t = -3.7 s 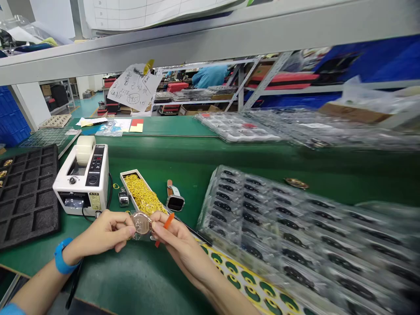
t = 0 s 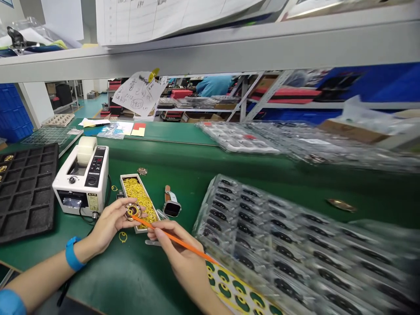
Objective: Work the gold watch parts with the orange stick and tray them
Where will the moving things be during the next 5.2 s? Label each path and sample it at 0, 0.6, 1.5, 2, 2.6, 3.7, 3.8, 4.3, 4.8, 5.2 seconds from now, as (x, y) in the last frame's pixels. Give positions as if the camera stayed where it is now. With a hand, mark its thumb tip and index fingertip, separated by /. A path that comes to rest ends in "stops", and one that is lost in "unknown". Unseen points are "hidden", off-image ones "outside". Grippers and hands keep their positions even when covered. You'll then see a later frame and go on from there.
orange stick: (174, 239) (170, 253) (186, 237) (184, 244) (154, 241) (174, 217) (200, 215) (219, 210) (190, 203) (174, 222)
gold watch case: (133, 211) (133, 210) (133, 217) (130, 219) (134, 225) (124, 207) (124, 207) (115, 197) (126, 205) (137, 216)
round watch back cover: hidden hidden hidden hidden hidden hidden hidden hidden (174, 199) (144, 216)
left hand: (130, 207)/(138, 200) (129, 206)/(138, 200) (142, 225)/(139, 210) (142, 224)/(136, 215) (141, 232)/(142, 217) (133, 216)/(130, 198) (131, 214)/(129, 198) (120, 199)/(117, 187) (127, 212)/(129, 194) (138, 221)/(144, 207)
right hand: (155, 226)/(150, 231) (154, 238)/(143, 236) (170, 224)/(161, 219) (172, 231)/(155, 221) (145, 226)/(140, 224) (169, 216)/(162, 217) (188, 213)/(181, 211) (221, 217)/(223, 217) (179, 199)/(172, 203) (149, 216)/(150, 224)

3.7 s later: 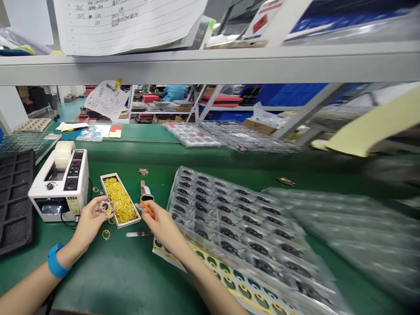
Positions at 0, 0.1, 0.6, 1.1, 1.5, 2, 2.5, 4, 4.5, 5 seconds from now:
orange stick: (148, 209) (168, 204) (182, 198) (159, 194) (147, 213) (143, 212) (141, 213) (137, 227) stops
gold watch case: (105, 207) (104, 207) (95, 198) (106, 205) (116, 214) (119, 216) (120, 216) (120, 222) (116, 220) (113, 217)
round watch back cover: hidden hidden hidden (147, 193) (122, 212) (121, 215) (120, 215) hidden hidden hidden
left hand: (113, 214)/(110, 198) (111, 212)/(109, 198) (100, 200)/(96, 189) (107, 211)/(108, 194) (117, 218)/(122, 204) (121, 220)/(126, 204) (122, 219)/(125, 205) (115, 221)/(122, 221) unknown
right hand: (144, 209)/(139, 211) (159, 203)/(154, 203) (184, 203)/(186, 203) (151, 192)/(146, 197) (127, 212)/(128, 219) (121, 211)/(124, 220) (123, 212)/(125, 221) (125, 223)/(117, 222) unknown

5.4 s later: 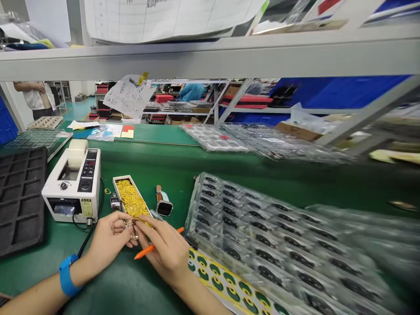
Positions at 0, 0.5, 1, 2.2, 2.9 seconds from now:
orange stick: (159, 243) (158, 244) (156, 242) (154, 255) (154, 237)
right hand: (140, 229)/(135, 225) (140, 228)/(136, 226) (138, 228)/(135, 224) (140, 231)/(136, 238) (138, 225)/(142, 241)

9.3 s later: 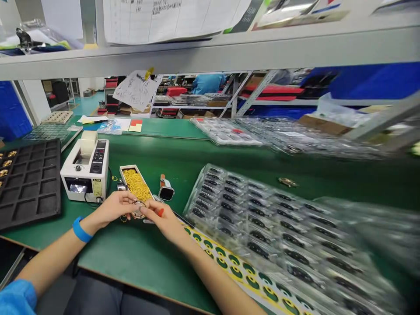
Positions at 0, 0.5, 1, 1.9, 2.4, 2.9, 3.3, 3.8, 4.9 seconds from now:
orange stick: (160, 212) (159, 215) (157, 213) (165, 211) (164, 212) (166, 210) (164, 212) (168, 208) (166, 208)
gold watch case: (138, 209) (135, 204) (136, 209) (133, 201) (134, 199) (139, 208) (141, 205) (143, 198) (141, 204)
round watch back cover: (138, 209) (135, 204) (136, 209) (133, 201) (134, 199) (139, 208) (141, 205) (143, 198) (141, 204)
piece of clear tape: hidden hidden hidden hidden hidden hidden (86, 185) (130, 196) (139, 204)
left hand: (145, 209)/(138, 204) (143, 203)/(140, 198) (146, 211)/(140, 209) (138, 199)/(135, 202) (138, 199)/(131, 199) (109, 197)/(113, 202) (85, 179)/(85, 185) (130, 188)/(124, 198) (138, 203)/(133, 209)
right hand: (139, 206)/(149, 216) (137, 208)/(144, 221) (136, 207)/(146, 220) (143, 205)/(138, 204) (143, 203)/(139, 201) (141, 207)/(148, 219) (147, 200)/(155, 217) (154, 197)/(159, 213) (146, 200)/(151, 216)

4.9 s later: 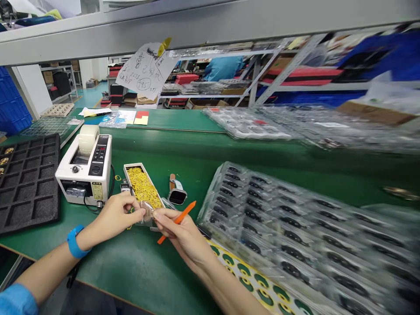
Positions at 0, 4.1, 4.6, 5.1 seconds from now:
gold watch case: (146, 213) (196, 174) stops
gold watch case: outside outside outside (96, 226)
left hand: (143, 211)/(137, 218) outside/(42, 303) outside (101, 214)/(106, 206)

